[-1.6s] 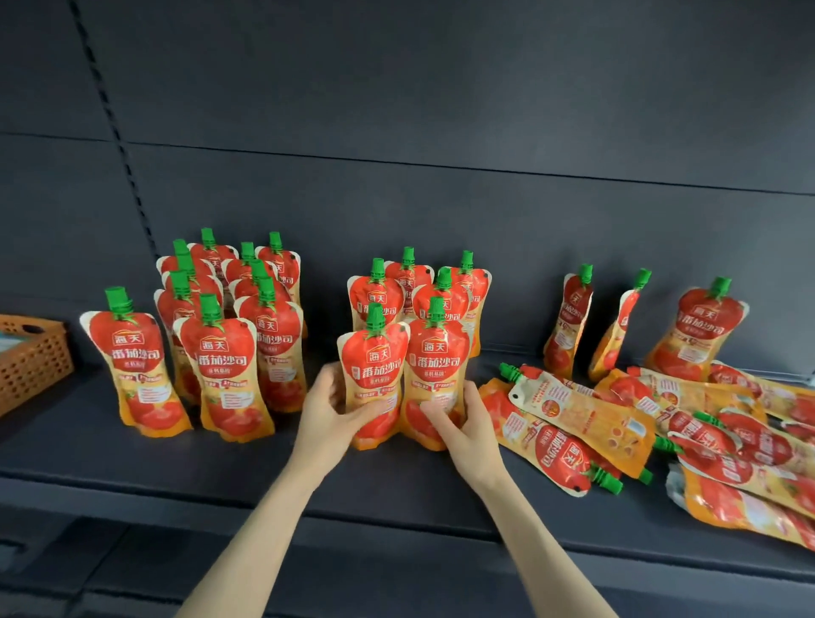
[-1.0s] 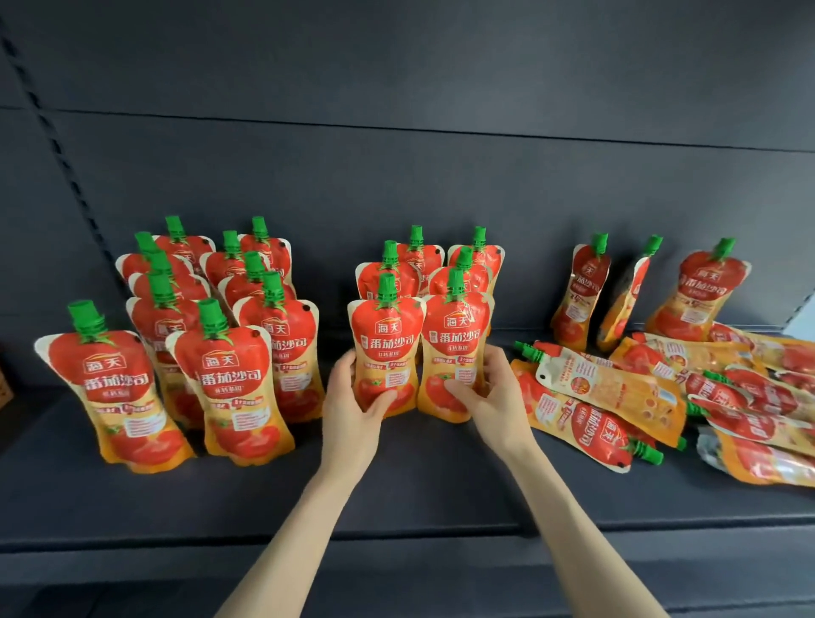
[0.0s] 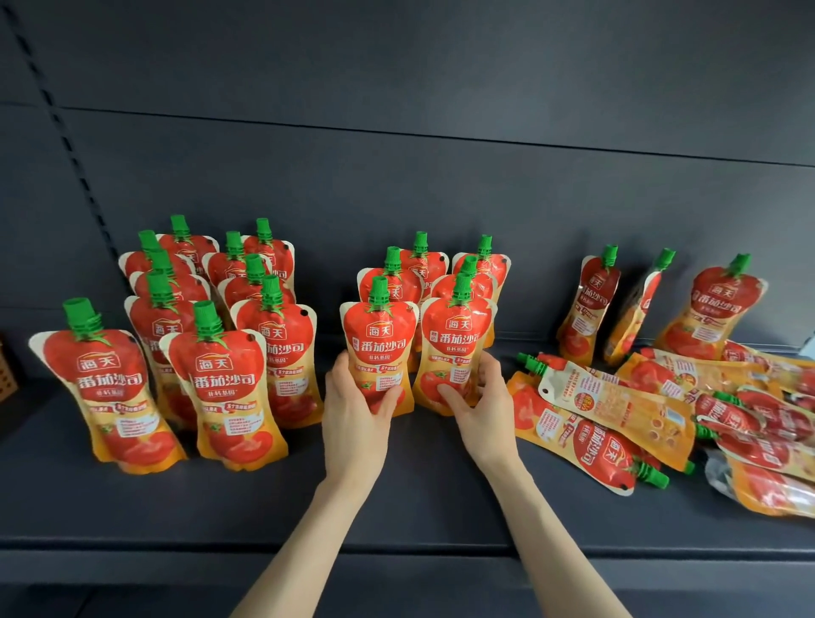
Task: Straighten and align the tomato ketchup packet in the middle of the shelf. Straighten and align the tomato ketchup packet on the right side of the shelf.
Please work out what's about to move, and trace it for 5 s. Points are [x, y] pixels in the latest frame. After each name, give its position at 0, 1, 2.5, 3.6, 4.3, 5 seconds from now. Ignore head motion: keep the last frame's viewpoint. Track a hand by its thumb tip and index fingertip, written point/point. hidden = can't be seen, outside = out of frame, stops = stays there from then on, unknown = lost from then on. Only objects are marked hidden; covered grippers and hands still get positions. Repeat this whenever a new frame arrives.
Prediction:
red ketchup pouch with green cap: [452, 353] [452, 352] [474, 349] stops
red ketchup pouch with green cap: [590, 310] [590, 310] [601, 309] [561, 307] [563, 307] [575, 305]
left hand: [399, 385]/[348, 350] [391, 391]/[344, 350] [619, 282]/[594, 261] [571, 309]/[550, 283] [569, 314]/[543, 285] [565, 322]/[538, 301]
right hand: [439, 383]/[466, 349] [440, 386]/[474, 345] [653, 283]/[662, 256] [620, 303]/[618, 289] [621, 317]/[617, 293] [644, 325]/[648, 309]

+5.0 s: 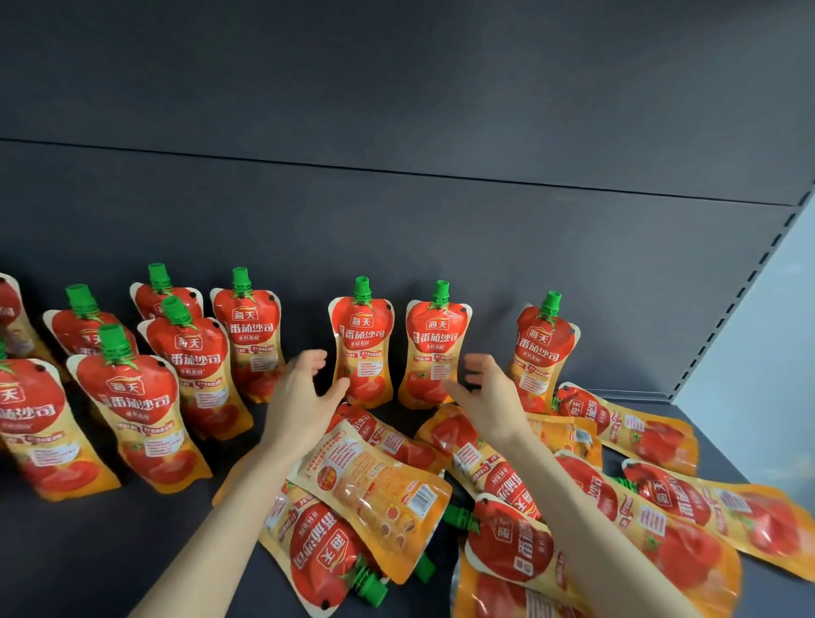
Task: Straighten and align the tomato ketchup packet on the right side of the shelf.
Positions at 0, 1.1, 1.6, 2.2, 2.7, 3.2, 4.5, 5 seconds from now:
red ketchup pouch with green cap: [299, 535] [303, 560] outside outside outside outside [56, 480] [51, 481]
red ketchup pouch with green cap: [373, 494] [390, 502] [400, 529] [398, 552] outside [208, 534] [191, 476] [182, 479]
left hand: [345, 372]/[323, 345] [338, 560]/[269, 476] outside/[300, 536] [266, 538]/[281, 526] outside/[282, 595] [23, 523]/[10, 492] [81, 533]/[66, 470] [17, 579]/[1, 542]
right hand: [445, 376]/[462, 354] [396, 515]/[420, 462] [407, 547]/[435, 497] [413, 580]/[390, 528] outside [176, 544]/[186, 510] [182, 529]/[214, 491] [213, 545]/[250, 501]

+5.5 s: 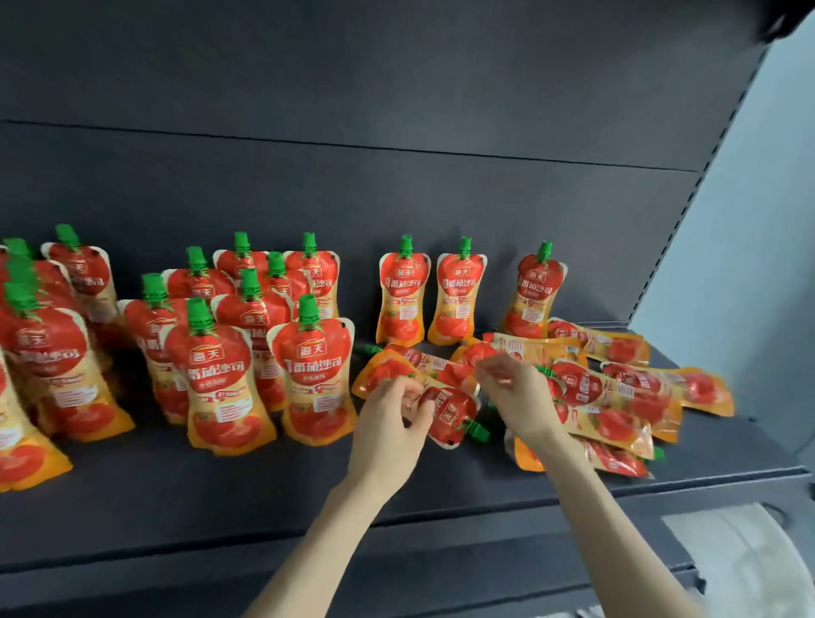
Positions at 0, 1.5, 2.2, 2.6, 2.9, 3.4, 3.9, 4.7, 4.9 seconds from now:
red ketchup pouch with green cap: [420, 398] [441, 348] [395, 330] [391, 330] [392, 329] [392, 326] [392, 325] [392, 312] [392, 312]
red ketchup pouch with green cap: [430, 366] [483, 303] [436, 302] [435, 314] [436, 315] [437, 314] [437, 312] [441, 298] [441, 298]
left hand: [431, 396]/[422, 386] [459, 325]/[451, 310] [396, 299]/[371, 287] [407, 339]/[373, 317] [405, 338]/[364, 311] [401, 338]/[364, 308] [402, 340]/[361, 314] [585, 439]/[538, 415] [590, 460]/[535, 430]
right hand: [478, 368]/[474, 367] [503, 313]/[495, 295] [441, 311]/[440, 300] [436, 321]/[440, 305] [437, 320]/[440, 307] [438, 322]/[444, 313] [443, 321]/[448, 311] [618, 428]/[598, 408] [626, 442]/[605, 417]

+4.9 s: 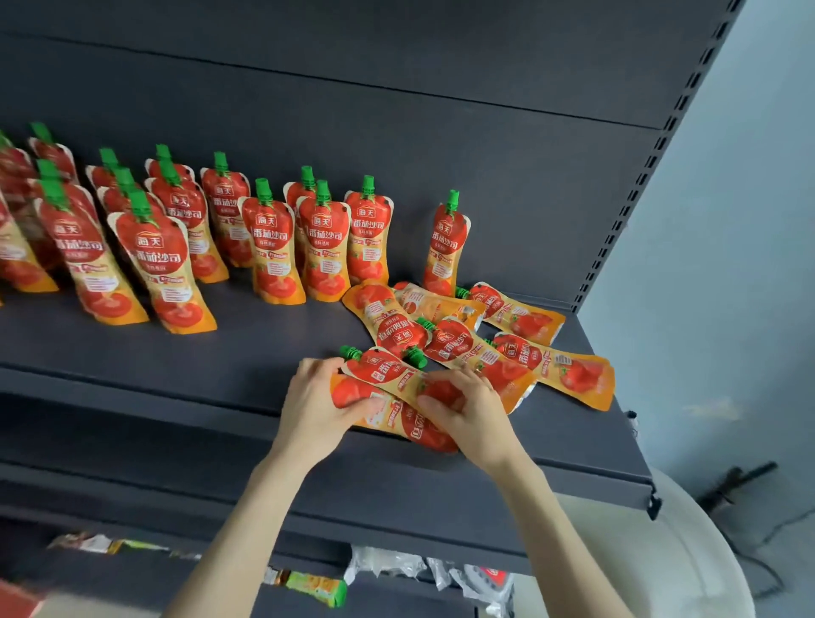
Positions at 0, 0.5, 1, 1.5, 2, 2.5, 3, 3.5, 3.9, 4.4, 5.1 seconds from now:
red ketchup pouch with green cap: [395, 414] [368, 435] [260, 351] [230, 318] [229, 298] [229, 299] [230, 298] [224, 295] [220, 293] [226, 317] [226, 317]
red ketchup pouch with green cap: [407, 382] [411, 407] [359, 348] [259, 307] [292, 293] [287, 287] [287, 287] [285, 287] stops
left hand: [381, 399]/[350, 363] [364, 437]/[342, 400] [236, 338]/[209, 330] [190, 342]/[203, 318] [204, 325]/[195, 294] [208, 330]/[191, 294] [207, 330]/[193, 292] [207, 332]/[190, 293] [206, 330]/[188, 293] [186, 331]/[185, 323] [436, 278]/[422, 262]
right hand: [418, 391]/[422, 368] [401, 429]/[425, 393] [343, 365]/[358, 330] [246, 315]/[264, 293] [279, 304]/[295, 290] [274, 321]/[295, 300] [275, 324]/[296, 301] [273, 321]/[297, 303] [274, 314]/[300, 302] [309, 324]/[325, 320] [491, 291]/[496, 288]

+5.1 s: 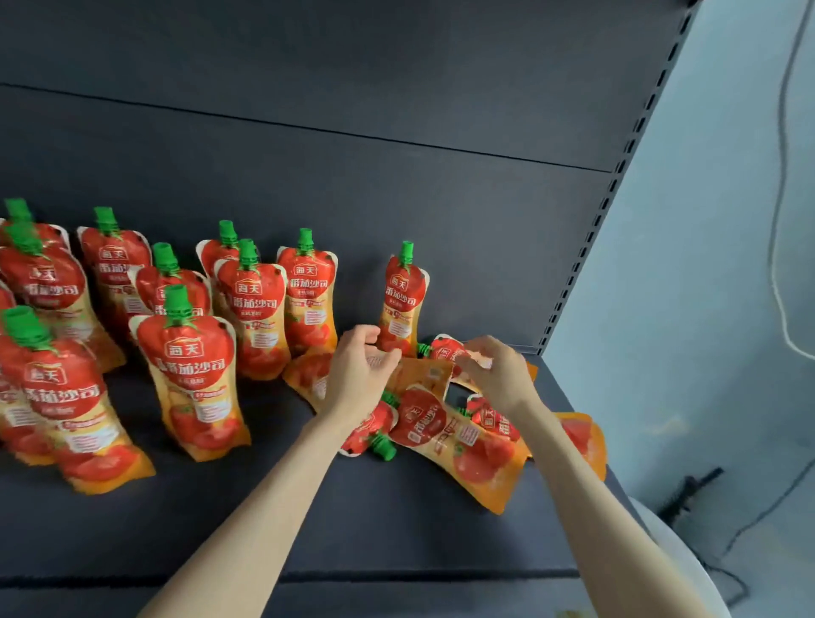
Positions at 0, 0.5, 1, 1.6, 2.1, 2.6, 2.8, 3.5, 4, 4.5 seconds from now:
red ketchup pouch with green cap: [402, 305] [404, 303] [417, 299] [432, 296] [439, 292] [463, 294] stops
red ketchup pouch with green cap: [465, 361] [485, 365] [486, 305] [487, 303] [493, 300] [517, 298] stops
red ketchup pouch with green cap: [418, 376] [418, 376] [418, 376] [418, 376] [418, 376] [405, 371] [406, 375] [422, 356] [428, 412] [418, 416]
red ketchup pouch with green cap: [541, 431] [541, 431] [541, 431] [541, 431] [541, 431] [541, 431] [541, 433] [539, 392] [536, 401] [526, 423]
left hand: [397, 345]/[379, 326] [412, 326]/[382, 298] [417, 320]/[395, 303] [426, 321]/[407, 302] [425, 322]/[405, 305] [444, 363]/[425, 347] [449, 374]/[432, 354] [468, 348]/[462, 327] [465, 441]/[458, 418] [434, 396]/[379, 397]
right hand: [460, 351]/[464, 346] [454, 370]/[471, 357] [467, 315]/[482, 288] [469, 329]/[472, 309] [471, 328]/[478, 309] [482, 392]/[485, 381] [483, 411]/[486, 398] [507, 350]/[515, 342] [510, 352]/[515, 346] [490, 373]/[498, 354]

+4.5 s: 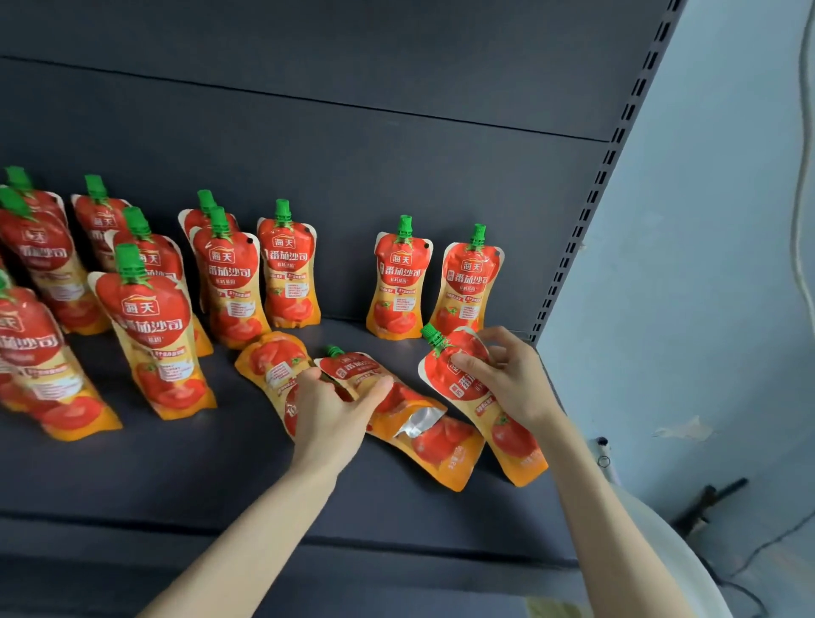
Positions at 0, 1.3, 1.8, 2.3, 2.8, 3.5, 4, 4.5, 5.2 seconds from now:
red ketchup pouch with green cap: [379, 392] [398, 305] [397, 299] stops
red ketchup pouch with green cap: [484, 404] [464, 309] [463, 299] [465, 300] [458, 308] stops
red ketchup pouch with green cap: [283, 378] [283, 378] [283, 378] [283, 378] [307, 395] [302, 458] [352, 395] [374, 367] [363, 346]
red ketchup pouch with green cap: [433, 442] [433, 442] [433, 442] [433, 442] [416, 436] [456, 476] [469, 387] [471, 367] [451, 351]
left hand: [393, 371]/[345, 371] [405, 342]/[393, 309] [402, 334]/[390, 306] [395, 341]/[370, 314] [351, 420]/[345, 403] [368, 489]/[334, 436] [380, 360]/[361, 356] [379, 409]/[367, 368] [363, 382]/[349, 347]
right hand: [455, 351]/[467, 333] [449, 334]/[462, 304] [458, 334]/[474, 313] [460, 342]/[483, 324] [405, 431]/[420, 406] [440, 488]/[465, 451] [456, 412]/[478, 391] [455, 415]/[473, 386] [439, 394]/[456, 365]

